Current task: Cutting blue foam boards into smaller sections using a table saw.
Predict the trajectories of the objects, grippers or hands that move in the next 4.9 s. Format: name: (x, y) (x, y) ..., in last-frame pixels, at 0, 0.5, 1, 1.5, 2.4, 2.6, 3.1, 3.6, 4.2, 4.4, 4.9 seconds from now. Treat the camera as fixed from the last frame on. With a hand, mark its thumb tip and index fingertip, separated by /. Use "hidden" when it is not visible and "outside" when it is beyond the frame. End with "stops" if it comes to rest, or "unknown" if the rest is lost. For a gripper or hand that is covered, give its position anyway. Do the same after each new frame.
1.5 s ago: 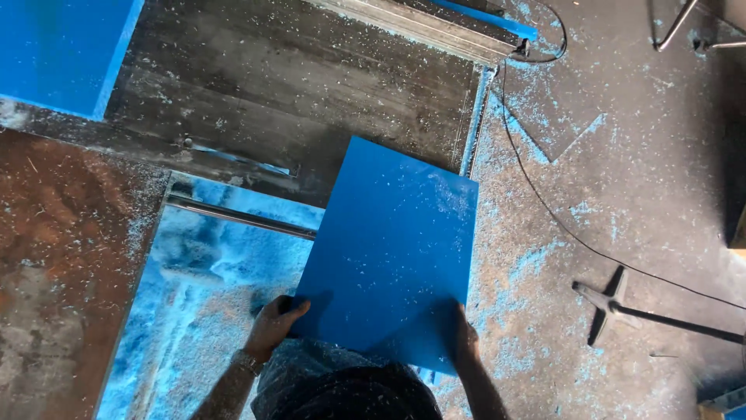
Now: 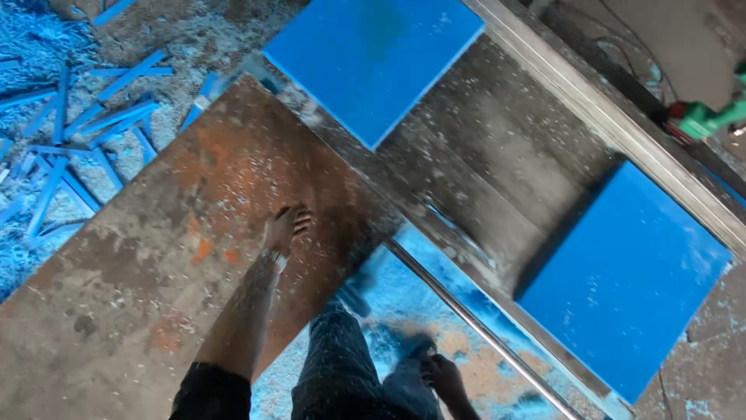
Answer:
blue foam board: (626, 278) (626, 278) (626, 278) (626, 278) (626, 278) (626, 278) (626, 278) (626, 278) (514, 242) (511, 259) (521, 269)
blue foam board with green stain: (373, 52) (373, 38) (321, 13) (213, 189) outside outside hidden hidden hidden hidden hidden
left hand: (298, 205)/(304, 206) (319, 92)/(309, 102) (305, 84)/(299, 93) (161, 271)/(164, 278) (327, 347)/(319, 345) (352, 360)/(345, 356) (456, 384)/(447, 375) (503, 396)/(491, 383) (529, 377)/(507, 372) (519, 361)/(491, 364) (514, 353)/(486, 364)
right hand: (425, 354)/(422, 359) (299, 270)/(319, 225) (315, 272)/(326, 259) (291, 351)/(302, 341) (399, 372)/(404, 362) (413, 380)/(418, 371) outside (593, 407)/(591, 400) (634, 276)/(639, 251) (622, 255)/(637, 222) (628, 226)/(635, 199)

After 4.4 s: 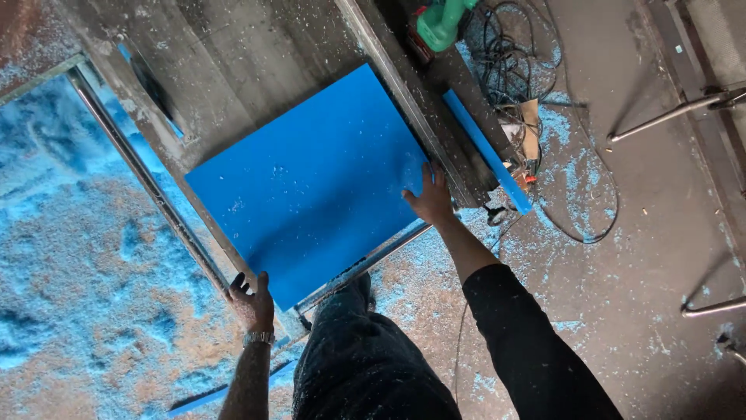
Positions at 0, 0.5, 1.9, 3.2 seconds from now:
blue foam board: (309, 184) (315, 184) (364, 149) (348, 134)
left hand: (265, 273)/(244, 274) (271, 268)/(248, 276) (305, 219)/(280, 229) (338, 212)/(296, 197)
right hand: (403, 193)/(424, 163) (397, 160)/(414, 135) (447, 185)/(446, 207) (434, 180)/(445, 176)

